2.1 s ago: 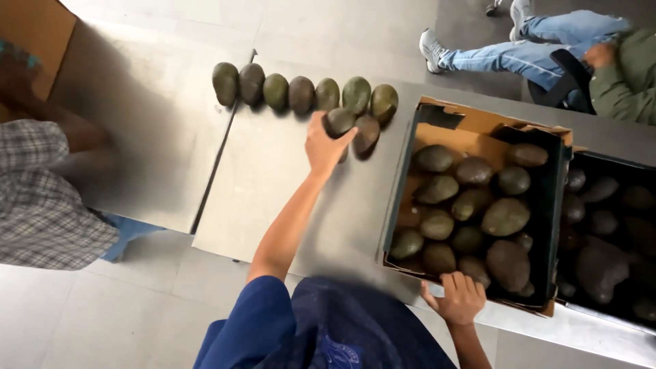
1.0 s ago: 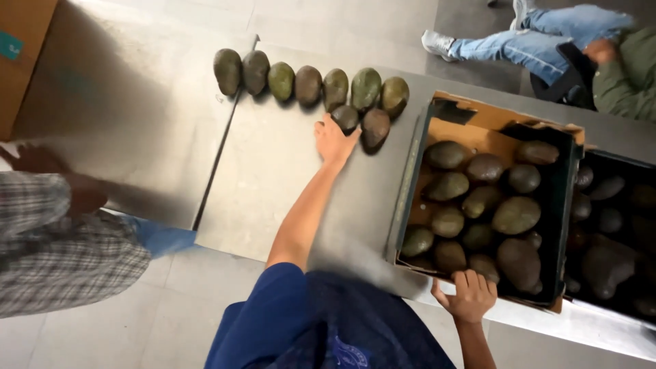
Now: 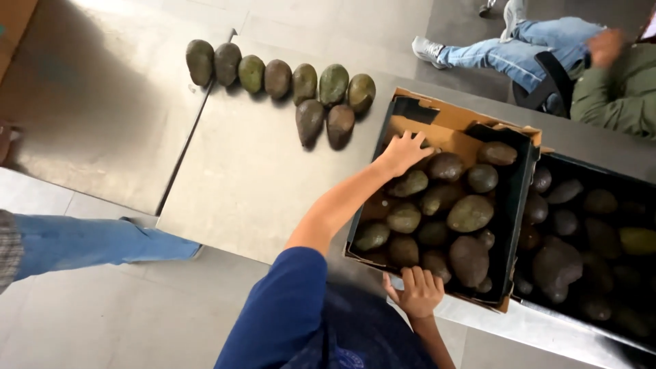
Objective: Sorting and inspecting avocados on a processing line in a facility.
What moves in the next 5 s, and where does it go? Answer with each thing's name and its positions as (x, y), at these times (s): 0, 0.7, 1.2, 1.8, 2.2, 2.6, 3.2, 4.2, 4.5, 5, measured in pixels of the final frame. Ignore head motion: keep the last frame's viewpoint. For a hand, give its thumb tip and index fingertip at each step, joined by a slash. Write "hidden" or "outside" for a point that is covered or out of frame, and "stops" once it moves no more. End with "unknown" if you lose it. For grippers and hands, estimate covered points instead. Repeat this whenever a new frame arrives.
dark green avocado with stem: (418, 152) (286, 108) (290, 106) (274, 111) stops
tapered olive-green avocado: (409, 183) (409, 183) (409, 183) (409, 183) (409, 183) (409, 183) (405, 181) (381, 154) (267, 110) (250, 106)
left hand: (403, 162)/(431, 150) (302, 121)/(278, 93) (299, 122)/(283, 93) (323, 127)/(315, 100) (396, 196)/(399, 180) (395, 194)/(396, 180) (394, 192)/(396, 180) (392, 172)/(376, 143) (284, 119)/(263, 113) (267, 111)/(242, 106)

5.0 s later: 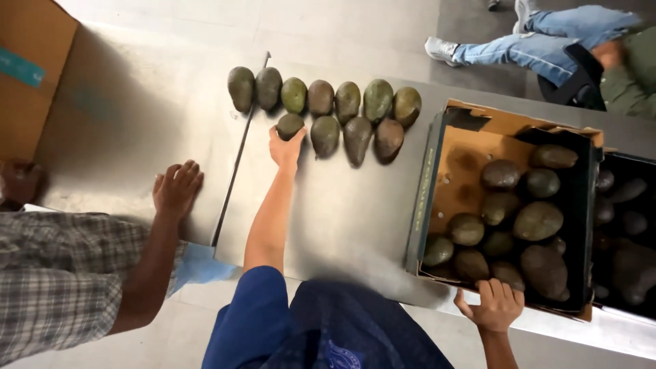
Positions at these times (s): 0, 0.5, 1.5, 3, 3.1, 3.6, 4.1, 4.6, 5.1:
purple-brown avocado: (500, 174) (500, 174) (494, 170) (260, 134) (256, 134) (264, 121) (272, 117) (260, 122) (260, 122)
left hand: (305, 129)/(278, 126) (308, 123)/(281, 119) (488, 173)/(487, 146) (257, 123)/(248, 125) (257, 122)/(244, 126) (276, 115)/(254, 114) (283, 107)/(259, 106) (295, 108)/(258, 94) (502, 154)/(497, 136)
right hand: (462, 283)/(481, 292) (459, 285)/(481, 296) (441, 283)/(457, 285) (457, 276)/(477, 278) (459, 276)/(478, 281) (462, 282)/(484, 287) (460, 278)/(483, 280) (450, 269)/(472, 268) (423, 287)/(437, 270)

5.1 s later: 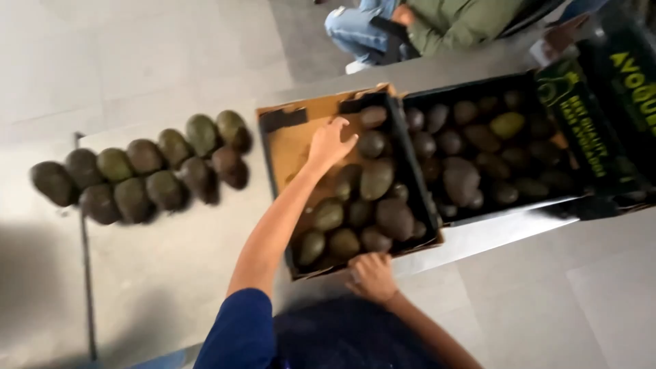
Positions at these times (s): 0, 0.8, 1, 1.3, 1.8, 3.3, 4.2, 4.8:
oval brown avocado: (372, 116) (366, 120) (343, 121) (296, 148) (153, 217) (94, 219) (77, 226) (77, 226)
left hand: (356, 136)/(346, 123) (373, 133)/(350, 107) (355, 132)/(330, 116) (289, 152)/(283, 151) (171, 219)/(156, 204) (120, 209)/(76, 221) (303, 218)/(266, 195) (330, 233)/(325, 213)
right hand: (347, 284)/(351, 264) (344, 290)/(350, 274) (345, 288)/(350, 272) (350, 287)/(356, 267) (360, 250)/(375, 247) (363, 256)/(378, 255) (352, 252)/(365, 243) (380, 233)/(393, 229)

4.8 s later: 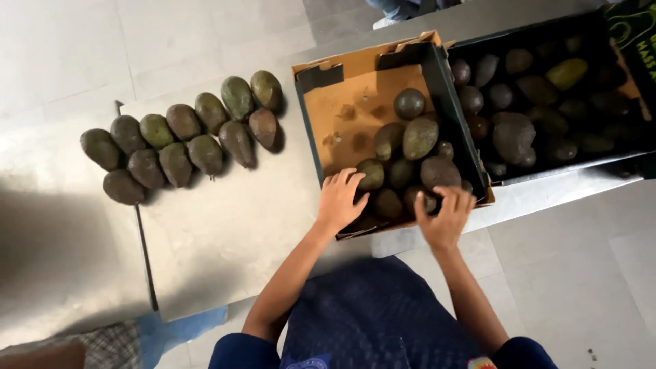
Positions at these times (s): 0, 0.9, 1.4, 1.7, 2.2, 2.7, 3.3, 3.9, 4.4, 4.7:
large dark brown avocado: (441, 175) (439, 176) (388, 188) (341, 189) (280, 168) (287, 150) (293, 147) (283, 157) stops
speckled olive-green avocado: (420, 137) (420, 137) (420, 137) (420, 137) (420, 137) (420, 137) (420, 137) (420, 137) (413, 139) (372, 146)
left hand: (367, 193)/(363, 173) (365, 196)/(362, 179) (368, 202)/(362, 186) (343, 198)/(335, 176) (294, 169)/(272, 165) (306, 150)/(272, 152) (309, 150)/(272, 152) (412, 154)/(396, 125) (418, 163)/(408, 119) (384, 166)/(361, 124)
right hand: (421, 193)/(436, 189) (421, 183)/(452, 160) (383, 187)/(400, 172) (351, 190)/(359, 174) (339, 206)/(348, 192) (333, 210)/(341, 206) (336, 206)/(344, 204) (408, 187)/(415, 185) (404, 192)/(409, 195) (406, 195)/(411, 198)

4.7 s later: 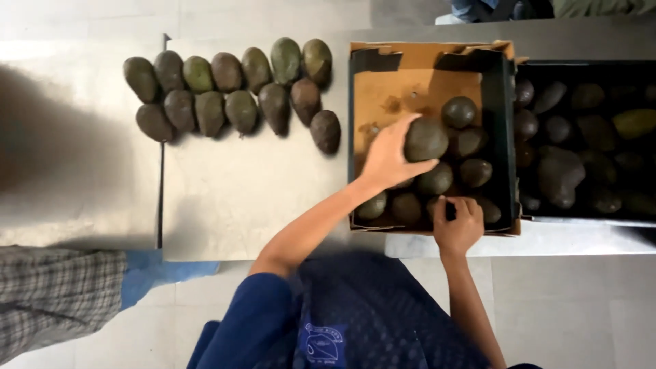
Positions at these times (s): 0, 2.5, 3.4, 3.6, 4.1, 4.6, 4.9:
speckled olive-green avocado: (425, 140) (287, 143) stops
large dull green avocado: (433, 146) (433, 146) (424, 146) (425, 146) (423, 166) (374, 185) (339, 180)
left hand: (431, 164)/(417, 116) (373, 254)/(365, 235) (383, 201)/(381, 196) (384, 197)/(382, 197) (387, 194)/(383, 195) (370, 187)/(380, 185) (337, 183)/(343, 178)
right hand: (442, 198)/(447, 201) (543, 348)/(565, 336) (404, 154)/(435, 128) (407, 154)/(438, 130) (448, 165)/(427, 151) (372, 204)/(399, 171) (350, 214)/(374, 174)

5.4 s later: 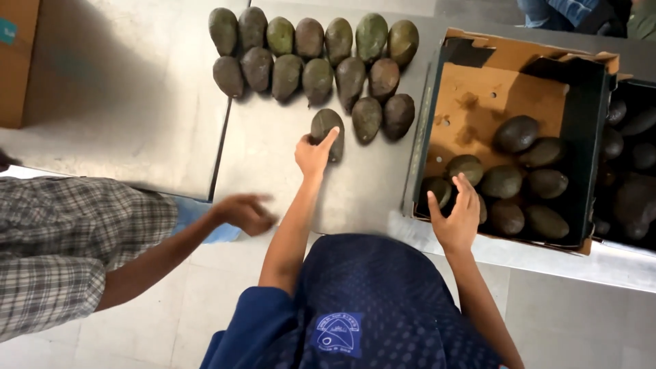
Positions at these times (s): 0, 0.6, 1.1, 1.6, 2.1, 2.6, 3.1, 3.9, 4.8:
large dull green avocado: (327, 132) (331, 107) (330, 114) stops
round yellowish-green avocado: (464, 170) (464, 170) (464, 170) (464, 170) (468, 161) (451, 157) (399, 148) (293, 118) (295, 111)
left hand: (336, 129)/(321, 139) (347, 113)/(317, 114) (359, 119)/(317, 108) (460, 186)/(458, 150) (467, 178)/(459, 143) (425, 147)/(447, 147) (377, 137)/(400, 140) (307, 121)/(278, 116) (309, 115)/(277, 100)
right hand: (429, 194)/(456, 179) (437, 193)/(450, 183) (443, 194)/(455, 184) (499, 196)/(509, 194) (487, 199)/(496, 198) (484, 199)/(492, 200) (502, 196)/(510, 197) (505, 194)/(510, 199) (507, 196)/(515, 198)

